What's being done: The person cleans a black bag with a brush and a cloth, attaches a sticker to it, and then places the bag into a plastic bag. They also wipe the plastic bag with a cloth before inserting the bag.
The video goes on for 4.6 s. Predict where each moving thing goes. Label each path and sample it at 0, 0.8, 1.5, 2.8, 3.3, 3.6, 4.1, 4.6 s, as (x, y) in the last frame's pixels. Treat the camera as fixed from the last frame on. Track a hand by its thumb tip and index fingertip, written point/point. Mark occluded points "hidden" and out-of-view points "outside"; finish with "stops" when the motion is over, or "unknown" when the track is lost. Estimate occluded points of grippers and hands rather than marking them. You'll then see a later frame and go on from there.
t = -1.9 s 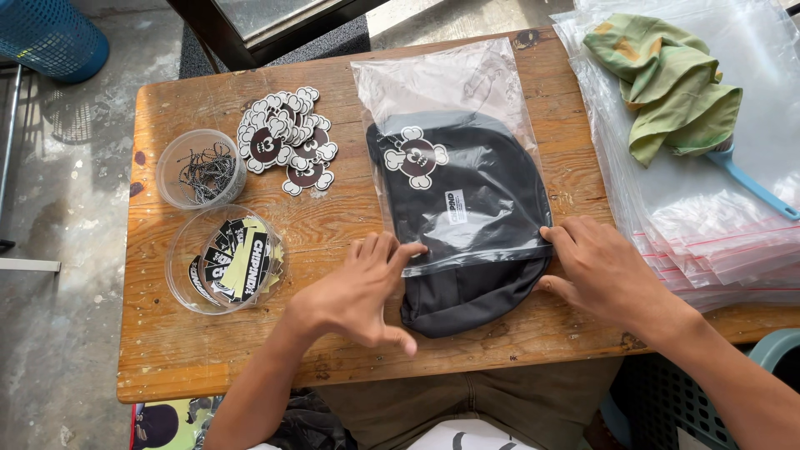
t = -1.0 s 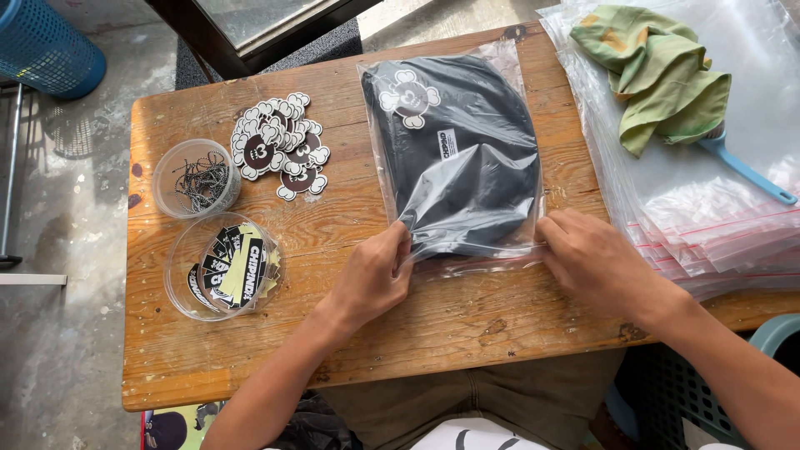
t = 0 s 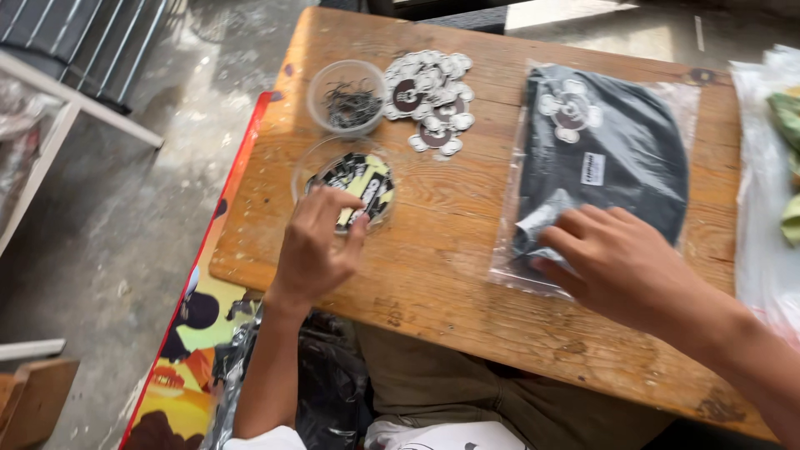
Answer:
black fabric pouch with skull tag: (606, 172) (608, 173) (608, 173) (608, 173) (608, 173) (608, 173) (613, 188) (610, 193)
black rectangular logo sticker: (369, 196) (407, 203) (462, 213) hidden (677, 206) stops
left hand: (363, 218)/(360, 209) (314, 198)/(321, 160) (448, 211)/(445, 220) (607, 276)/(605, 266) (560, 279)/(584, 258) (560, 274)/(575, 262) (574, 286)/(579, 280) (575, 300)/(577, 278)
right hand: (533, 267)/(544, 249) (380, 205)/(374, 194) (510, 212)/(501, 220) (572, 283)/(587, 230) (648, 341)/(650, 338) (695, 324)/(704, 317) (724, 319)/(728, 329) (699, 320)/(707, 332)

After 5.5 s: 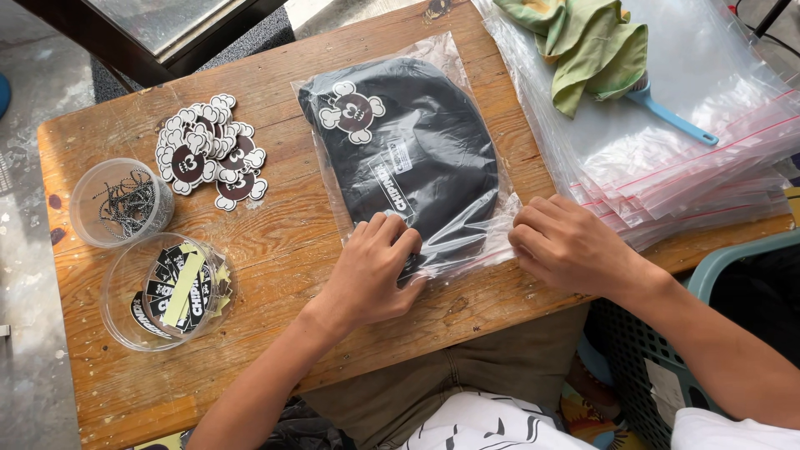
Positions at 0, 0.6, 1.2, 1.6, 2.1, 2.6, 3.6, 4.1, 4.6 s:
right hand: (512, 242)/(521, 243) (500, 246)/(510, 248) (493, 246)/(501, 250) (489, 249)/(498, 252) (481, 253)/(488, 252) (478, 257)/(484, 257) (464, 268)/(462, 268) (450, 272)/(464, 271) (453, 274)/(465, 273)

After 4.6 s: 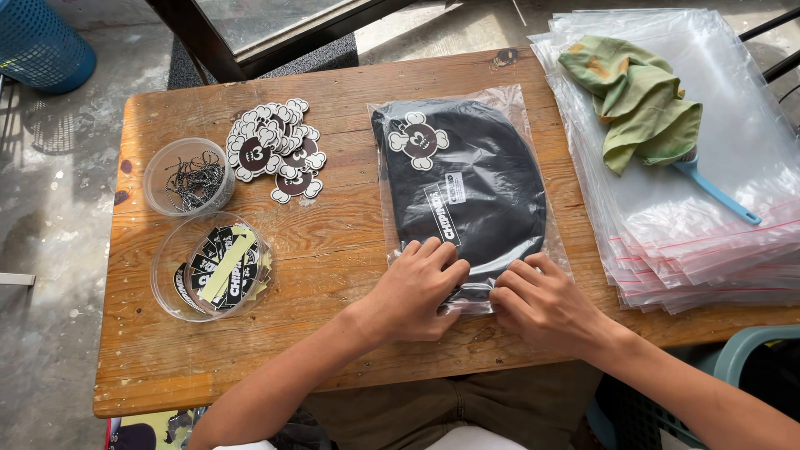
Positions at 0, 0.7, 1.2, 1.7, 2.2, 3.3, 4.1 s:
left hand: (456, 308)/(455, 286) (455, 309)/(454, 287) (455, 306)/(454, 286) (445, 313)/(452, 288) (435, 313)/(447, 287) (430, 314)/(446, 284) (425, 312)/(444, 284)
right hand: (489, 301)/(501, 302) (478, 304)/(493, 304) (471, 308)/(482, 303) (465, 309)/(480, 303) (460, 309)/(473, 304) (449, 310)/(462, 307) (450, 310)/(464, 305)

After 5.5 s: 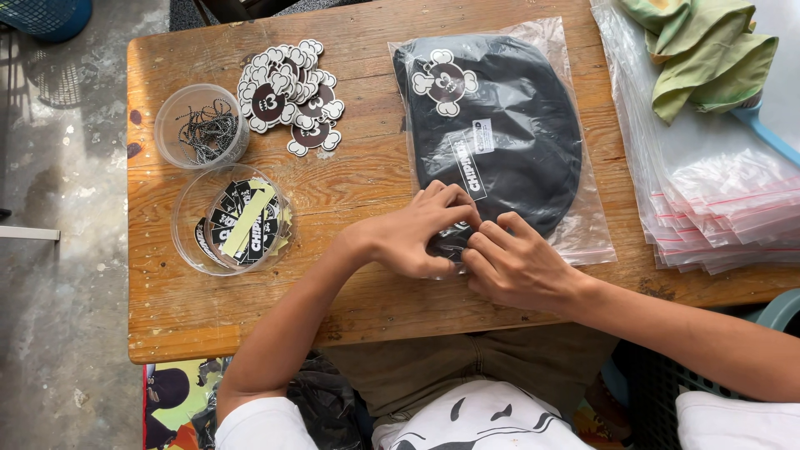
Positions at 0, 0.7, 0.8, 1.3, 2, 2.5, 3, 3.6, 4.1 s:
black fabric pouch with skull tag: (491, 139) (490, 140) (491, 139) (493, 138) (484, 148) (534, 181) (545, 200) (502, 187) (496, 187)
clear plastic zip bag: (496, 144) (495, 145) (496, 144) (499, 143) (491, 158) (521, 192) (529, 205) (491, 200) (488, 199)
black rectangular logo sticker: (469, 167) (469, 167) (469, 167) (469, 167) (469, 167) (521, 160) hidden hidden hidden
left hand: (449, 272)/(472, 236) (452, 228)/(482, 228) (452, 228)/(480, 228) (453, 226)/(481, 228) (459, 265)/(491, 232) (509, 240)/(519, 200) (538, 232)/(540, 212) (498, 183)/(516, 124) (483, 195)/(498, 134)
right hand: (459, 265)/(478, 261) (450, 270)/(468, 264) (449, 270)/(467, 264) (448, 269)/(457, 263) (473, 93)/(472, 12) (635, 129)/(655, 123) (601, 187)/(563, 151) (480, 255)/(518, 151) (469, 257)/(500, 162)

